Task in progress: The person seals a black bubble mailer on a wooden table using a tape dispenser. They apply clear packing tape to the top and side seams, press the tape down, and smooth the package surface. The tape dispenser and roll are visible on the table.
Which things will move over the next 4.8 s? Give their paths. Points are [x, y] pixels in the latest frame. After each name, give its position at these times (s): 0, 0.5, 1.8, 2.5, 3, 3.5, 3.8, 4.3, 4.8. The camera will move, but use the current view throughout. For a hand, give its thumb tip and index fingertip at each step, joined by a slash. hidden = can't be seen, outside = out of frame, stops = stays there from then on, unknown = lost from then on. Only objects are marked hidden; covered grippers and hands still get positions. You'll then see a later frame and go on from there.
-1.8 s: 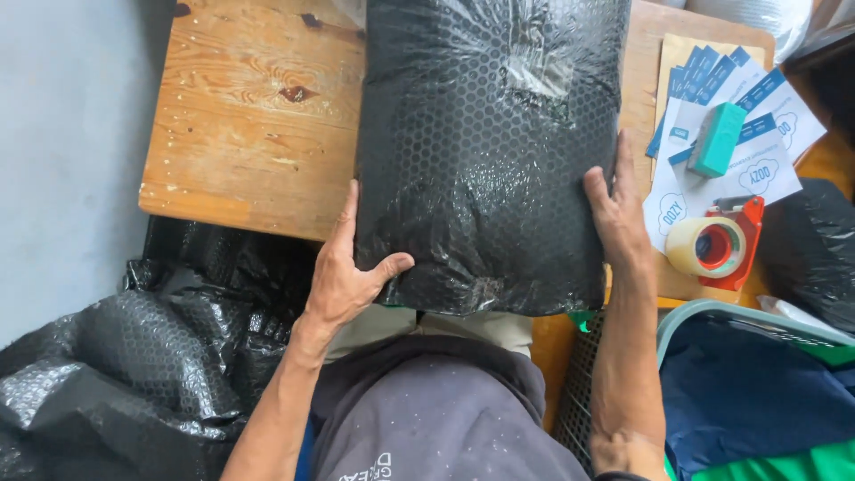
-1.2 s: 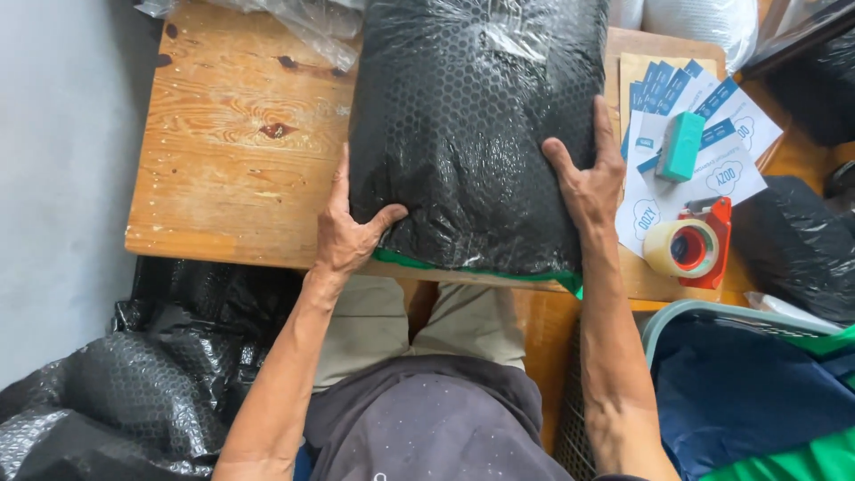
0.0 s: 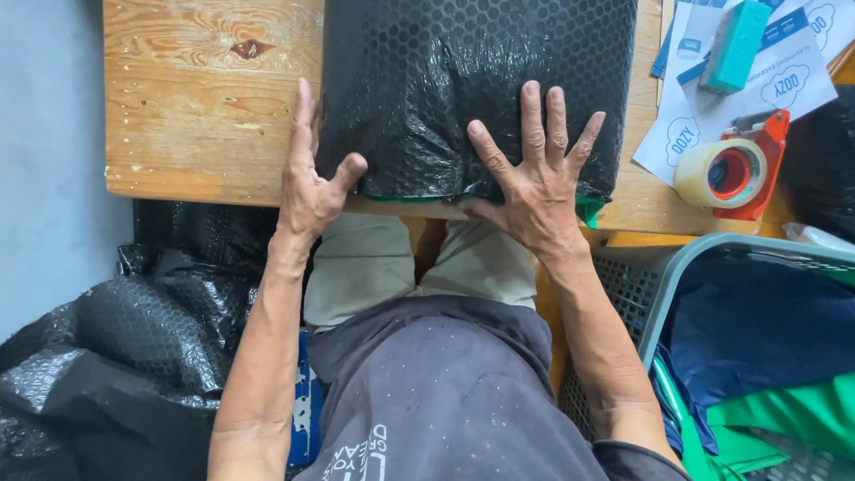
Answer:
black bubble mailer package: [474, 83] [479, 92] [486, 63] [475, 127] stops
red tape dispenser with roll: [733, 170] [733, 170] [732, 171] [568, 281] [550, 289] [502, 294] [474, 300] [469, 306] [476, 312]
left hand: [368, 170]/[306, 89] [381, 175]/[348, 123] [371, 173]/[355, 138] [479, 219]/[509, 204] [462, 243]/[482, 238] [466, 264]/[448, 231] [427, 259]/[414, 213] [393, 258]/[383, 201] [368, 243]/[361, 191]
right hand: [443, 215]/[470, 125] [488, 197]/[511, 125] [732, 168]/[757, 173] [563, 284]/[596, 277] [542, 288]/[572, 283] [513, 295]/[509, 263] [486, 309]/[459, 281] [485, 317]/[453, 291] [483, 320]/[460, 295]

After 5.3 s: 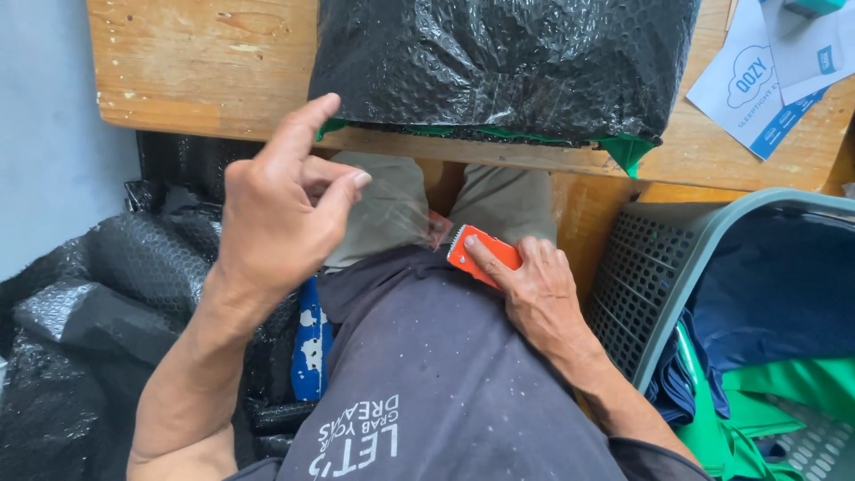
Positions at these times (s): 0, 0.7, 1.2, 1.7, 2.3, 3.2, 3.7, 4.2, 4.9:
red tape dispenser with roll: [486, 257] [476, 246] [474, 238] [603, 189] [784, 121] stops
strip of clear tape: [401, 211] [413, 202] [546, 207] [797, 218] [491, 211] [523, 284] [558, 248] [600, 245] [530, 244]
left hand: [358, 173]/[339, 94] [375, 166]/[362, 74] [441, 219]/[481, 135] [688, 275]/[781, 235] [449, 192]/[410, 99] [558, 385]/[610, 323] [525, 376]/[579, 319] [512, 323]/[562, 297] [536, 223]/[519, 169]
right hand: [513, 272]/[473, 241] [505, 257]/[461, 227] [477, 246]/[459, 224] [519, 244]/[515, 219] [790, 125]/[795, 101] [519, 224]/[485, 224] [601, 205]/[578, 181] [675, 198]/[649, 162] [537, 251]/[502, 238]

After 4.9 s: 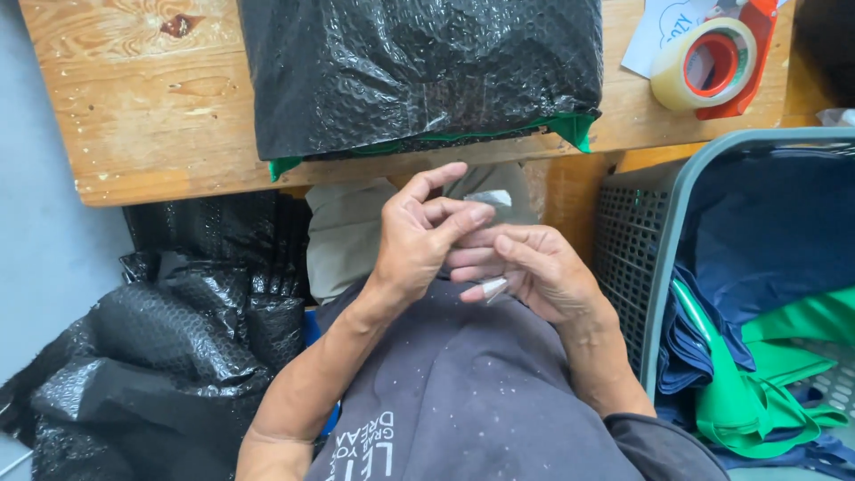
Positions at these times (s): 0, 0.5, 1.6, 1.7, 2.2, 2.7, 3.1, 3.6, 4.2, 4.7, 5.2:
black bubble mailer package: [425, 61] [425, 61] [425, 61] [425, 61] [418, 18] [423, 33] [430, 22] outside outside [452, 15] [454, 24]
strip of clear tape: [489, 234] [478, 250] [582, 103] [561, 49] [520, 94] [484, 245] [479, 204] [450, 171] [437, 179] [428, 186] [436, 186]
left hand: [487, 212]/[465, 165] [439, 202]/[434, 170] [350, 172]/[336, 154] [354, 155]/[331, 131] [426, 146]/[412, 117] [420, 108]/[403, 106] [415, 77]/[403, 81] [432, 65]/[426, 73] [440, 67]/[428, 92] [445, 99]/[421, 131] [426, 91]/[428, 87]
right hand: [495, 239]/[463, 233] [484, 261]/[470, 230] [595, 168]/[600, 58] [572, 106]/[555, 10] [523, 138]/[518, 60] [479, 223]/[480, 207] [473, 193]/[473, 168] [437, 159]/[441, 138] [437, 134]/[441, 102] [427, 155]/[429, 125] [430, 149]/[441, 121]

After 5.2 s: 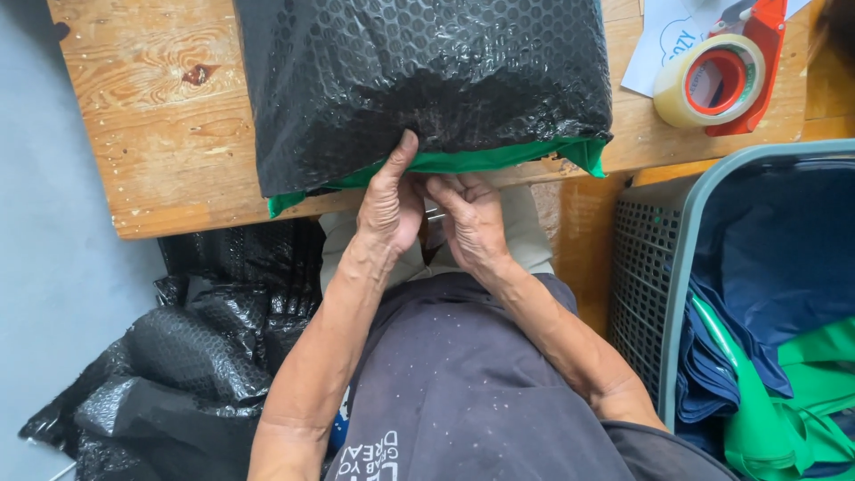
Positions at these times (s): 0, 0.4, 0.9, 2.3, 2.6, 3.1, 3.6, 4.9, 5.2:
black bubble mailer package: [427, 77] [420, 85] [417, 91] [392, 93] [384, 89] [370, 82] [357, 76] [368, 64] [373, 64]
strip of clear tape: [433, 216] [438, 211] [441, 226] [437, 225] [436, 218] [434, 145] [411, 127] [426, 106] hidden
left hand: [414, 132]/[420, 125] [424, 140]/[428, 134] [422, 141]/[421, 133] [434, 150]/[434, 159] [418, 153]/[432, 157] [392, 154]/[415, 157] [405, 156]/[401, 155] [401, 91]/[381, 114] [403, 88]/[373, 70]
right hand: [426, 182]/[436, 154] [441, 216]/[449, 193] [450, 240]/[456, 222] [450, 236]/[442, 234] [448, 217]/[440, 212] [445, 156]/[436, 154] [424, 121]/[422, 111] [442, 74]/[464, 58] [424, 88]/[474, 52]

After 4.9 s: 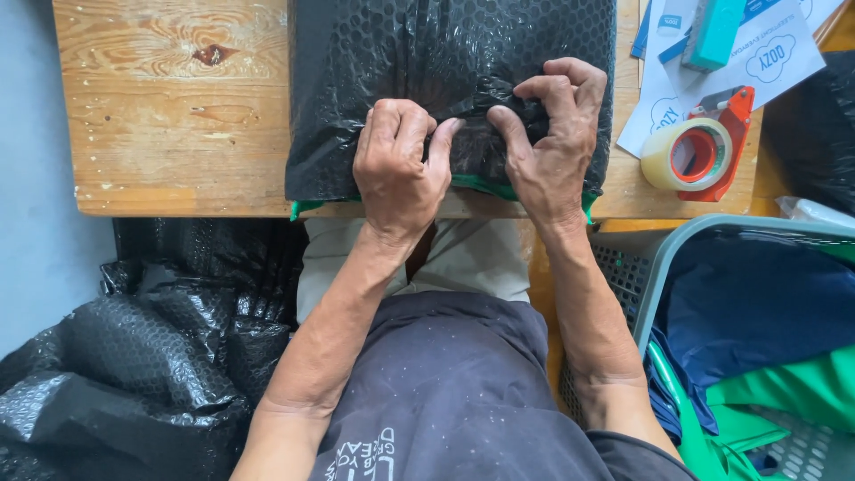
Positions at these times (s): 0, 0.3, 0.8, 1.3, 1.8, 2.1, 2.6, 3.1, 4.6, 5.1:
black bubble mailer package: [452, 86] [453, 87] [449, 88] [450, 88] [449, 88] [449, 87] [452, 92] [449, 93] [447, 75] [442, 70]
left hand: [452, 113]/[430, 131] [455, 110]/[432, 89] [455, 130]/[428, 88] [455, 169]/[424, 91] [450, 174]/[425, 88] [446, 159]/[427, 89] [452, 116]/[429, 89] [456, 156]/[427, 88] [449, 183]/[441, 156] [449, 150]/[437, 120]
right hand: [494, 105]/[518, 94] [471, 114]/[526, 91] [449, 156]/[523, 88] [460, 175]/[520, 94] [482, 152]/[523, 95] [499, 149]/[523, 93] [470, 151]/[520, 94] [474, 170]/[516, 93] [497, 85]/outside [491, 92]/[538, 8]

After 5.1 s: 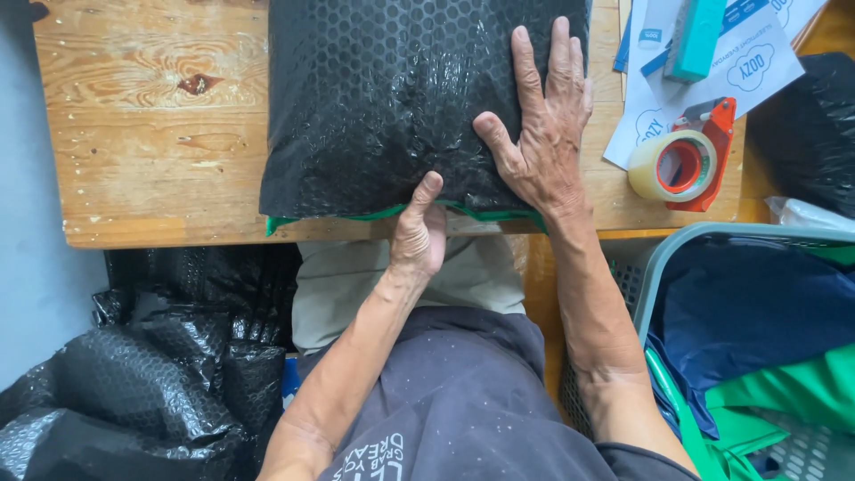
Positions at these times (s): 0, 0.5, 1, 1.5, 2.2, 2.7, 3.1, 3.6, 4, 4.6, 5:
black bubble mailer package: [427, 96] [425, 101] [424, 99] [424, 98] [423, 87] [432, 93] [420, 130] stops
red tape dispenser with roll: [684, 163] [684, 163] [684, 163] [684, 163] [684, 163] [691, 157] [700, 187] [516, 288] [476, 310] [485, 318] [487, 322]
left hand: [437, 174]/[425, 142] [427, 168]/[432, 140] [421, 168]/[423, 145] [369, 197]/[384, 166] [295, 188]/[270, 168] [467, 147]/[448, 58] [489, 238]/[500, 177] [450, 254]/[465, 240] [437, 283]/[420, 240] [371, 265]/[359, 227] [344, 269]/[330, 234]
right hand: [476, 118]/[520, 35] [456, 114]/[493, 33] [459, 114]/[502, 30] [457, 142]/[531, 21] [544, 125]/[577, 73] [695, 127]/[766, 117] [709, 201]/[737, 167] [542, 293]/[539, 265] [496, 312]/[469, 283] [504, 325]/[474, 297] [505, 327]/[477, 301]

